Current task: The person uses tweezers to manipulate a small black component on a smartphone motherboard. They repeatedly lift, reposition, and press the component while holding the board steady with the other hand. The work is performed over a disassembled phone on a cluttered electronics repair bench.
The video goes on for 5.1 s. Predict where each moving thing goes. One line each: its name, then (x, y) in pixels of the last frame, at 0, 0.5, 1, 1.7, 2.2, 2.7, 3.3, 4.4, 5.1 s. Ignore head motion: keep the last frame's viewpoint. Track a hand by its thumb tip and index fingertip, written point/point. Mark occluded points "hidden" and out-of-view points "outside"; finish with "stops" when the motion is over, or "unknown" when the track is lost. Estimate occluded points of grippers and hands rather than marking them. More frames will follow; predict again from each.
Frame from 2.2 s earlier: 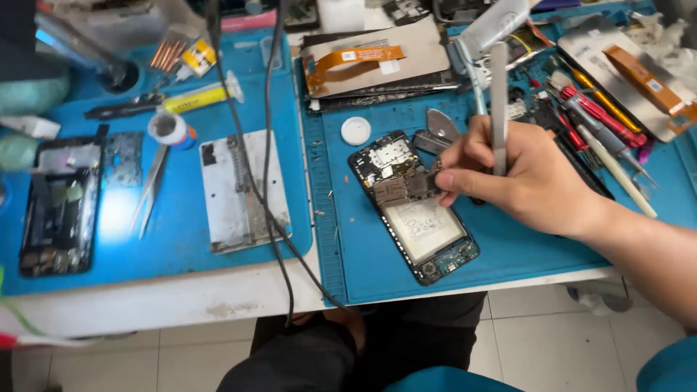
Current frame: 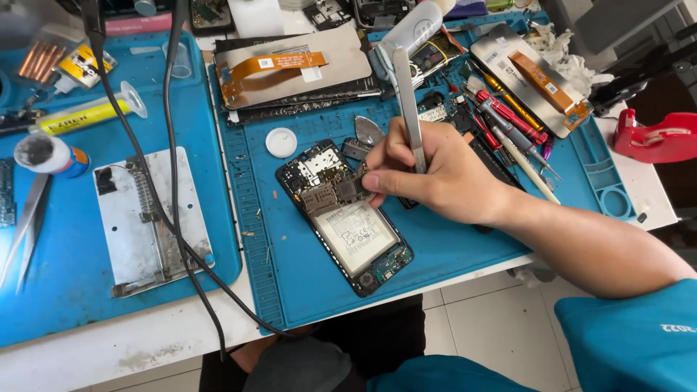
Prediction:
small smartphone motherboard: (335, 192) (339, 189) (348, 179) (336, 187) (337, 187) (315, 195) (317, 199) (320, 207) (316, 207)
curved-tip metal tweezers: (409, 114) (426, 124) (471, 108) (463, 116) (460, 120) (446, 129) (428, 179) (421, 214) (422, 213)
right hand: (370, 180)/(416, 165) (375, 180)/(423, 165) (391, 169)/(444, 167) (381, 178)/(434, 177) (409, 148)/(430, 169) (478, 111)/(447, 116) (407, 198)/(411, 173) (394, 222)/(400, 218) (392, 221)/(401, 220)

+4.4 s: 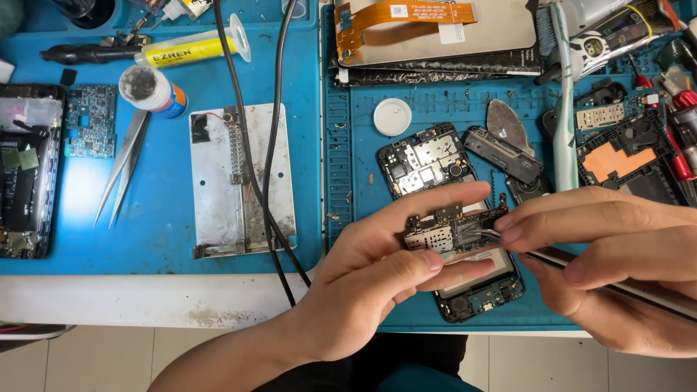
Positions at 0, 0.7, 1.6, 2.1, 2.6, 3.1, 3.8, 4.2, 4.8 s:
left hand: (438, 249)/(478, 186) (440, 252)/(481, 198) (436, 249)/(477, 191) (437, 251)/(477, 202) (436, 249)/(473, 188) stops
right hand: (546, 272)/(568, 276) (544, 270)/(566, 278) (542, 278)/(559, 274) (543, 287)/(553, 280) (544, 287)/(550, 279) (543, 269)/(570, 285) (541, 272)/(573, 275) (540, 276)/(565, 274) (537, 274)/(567, 272)

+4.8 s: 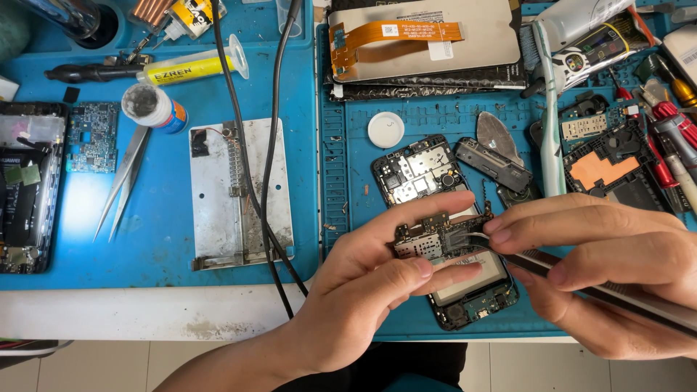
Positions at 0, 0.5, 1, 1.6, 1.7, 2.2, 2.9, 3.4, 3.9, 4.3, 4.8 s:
small smartphone motherboard: (441, 240) (441, 240) (440, 240) (441, 240) (441, 240) (440, 236) (434, 234) (433, 233) (419, 224) (424, 220) (445, 240)
curved-tip metal tweezers: (592, 285) (593, 286) (593, 286) (592, 287) (593, 287) (596, 281) (591, 273) (587, 272) (597, 275) stops
left hand: (429, 255)/(467, 198) (430, 256)/(465, 200) (432, 256)/(467, 198) (431, 258)/(467, 202) (431, 258)/(467, 202) (428, 253)/(462, 198) (423, 248)/(456, 193) (423, 251)/(457, 197) (419, 229)/(439, 206) (418, 231)/(424, 210) (442, 264)/(416, 256)
right hand: (527, 278)/(555, 275) (527, 277)/(558, 271) (529, 281)/(556, 273) (529, 281)/(555, 272) (530, 283)/(555, 272) (531, 274)/(568, 268) (532, 271)/(562, 261) (530, 269)/(561, 259) (536, 271)/(574, 265) (542, 277)/(579, 274) (534, 273)/(569, 265)

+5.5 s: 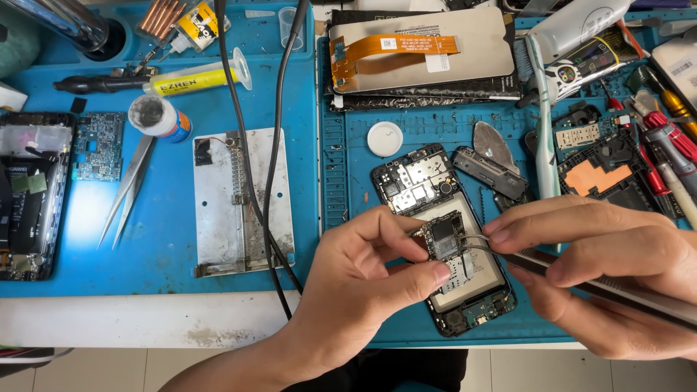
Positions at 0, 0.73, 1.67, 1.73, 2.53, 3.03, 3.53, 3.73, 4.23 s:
small smartphone motherboard: (444, 249) (440, 244) (448, 236) (450, 237) stops
left hand: (441, 273)/(410, 265) (434, 265)/(407, 254) (437, 255)/(448, 212) (438, 260)/(450, 213) (444, 269)/(455, 216) stops

